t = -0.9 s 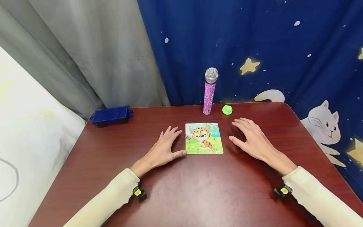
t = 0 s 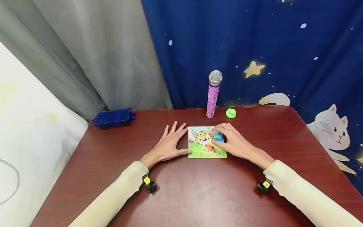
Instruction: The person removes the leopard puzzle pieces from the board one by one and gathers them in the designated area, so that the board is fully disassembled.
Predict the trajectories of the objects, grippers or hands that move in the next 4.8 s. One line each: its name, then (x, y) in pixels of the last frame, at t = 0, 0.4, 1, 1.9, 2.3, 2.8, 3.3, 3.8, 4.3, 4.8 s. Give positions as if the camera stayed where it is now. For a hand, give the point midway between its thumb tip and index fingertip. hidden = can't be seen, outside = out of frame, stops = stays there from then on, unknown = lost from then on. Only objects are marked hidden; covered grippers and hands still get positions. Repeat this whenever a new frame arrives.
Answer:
puzzle corner piece with leopard ear and sky: (195, 132) (195, 132) (195, 132) (195, 132) (195, 132) (194, 132) (195, 132) (195, 131) (202, 128) (215, 127)
right hand: (209, 137) (201, 135) (196, 132) (193, 132) (192, 134) (193, 135) (193, 134) (193, 128) (200, 126) (214, 125)

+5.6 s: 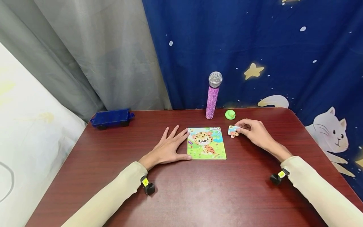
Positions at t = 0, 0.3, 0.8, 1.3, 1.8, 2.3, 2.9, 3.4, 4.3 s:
right hand: (234, 128) (238, 129) (237, 131) (236, 130) (232, 129) (219, 132) (209, 133) (205, 133) (202, 134)

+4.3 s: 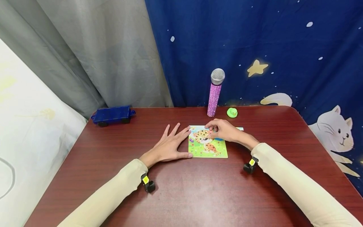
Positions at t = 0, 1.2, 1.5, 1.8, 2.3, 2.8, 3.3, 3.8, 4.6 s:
puzzle edge piece with spotted leopard forehead: (206, 131) (206, 132) (206, 131) (206, 131) (205, 132) (206, 132) (209, 132) (220, 130) (242, 132)
right hand: (203, 132) (202, 133) (202, 132) (203, 128) (204, 130) (205, 131) (210, 128) (221, 128) (242, 129)

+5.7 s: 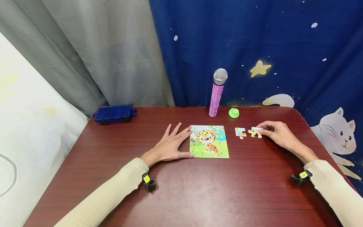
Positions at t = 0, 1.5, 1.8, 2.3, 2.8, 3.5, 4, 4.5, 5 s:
right hand: (256, 130) (254, 129) (253, 129) (253, 128) (246, 128) (231, 130) (221, 132) (215, 133) (214, 134)

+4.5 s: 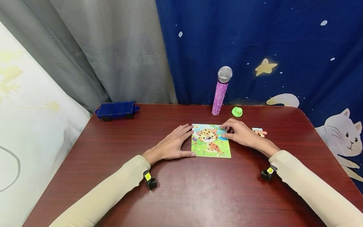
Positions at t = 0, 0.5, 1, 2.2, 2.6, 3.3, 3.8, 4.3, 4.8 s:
blue and green puzzle corner piece: (222, 131) (222, 132) (222, 132) (221, 130) (222, 131) (226, 129) (235, 131) (245, 130) (257, 130)
right hand: (218, 132) (217, 133) (216, 134) (218, 128) (218, 128) (224, 126) (233, 128) (244, 127) (255, 126)

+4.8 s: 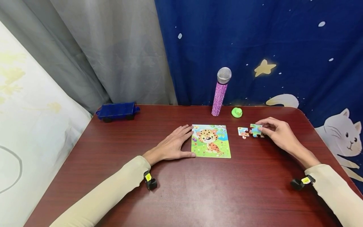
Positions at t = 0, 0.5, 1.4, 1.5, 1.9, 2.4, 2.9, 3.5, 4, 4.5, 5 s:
blue and green puzzle corner piece: (256, 130) (267, 129) (274, 132) (274, 132) (273, 133) stops
right hand: (255, 127) (266, 125) (273, 128) (273, 128) (272, 128) (271, 130) (271, 129) (263, 125) (246, 128) (231, 130) (219, 133)

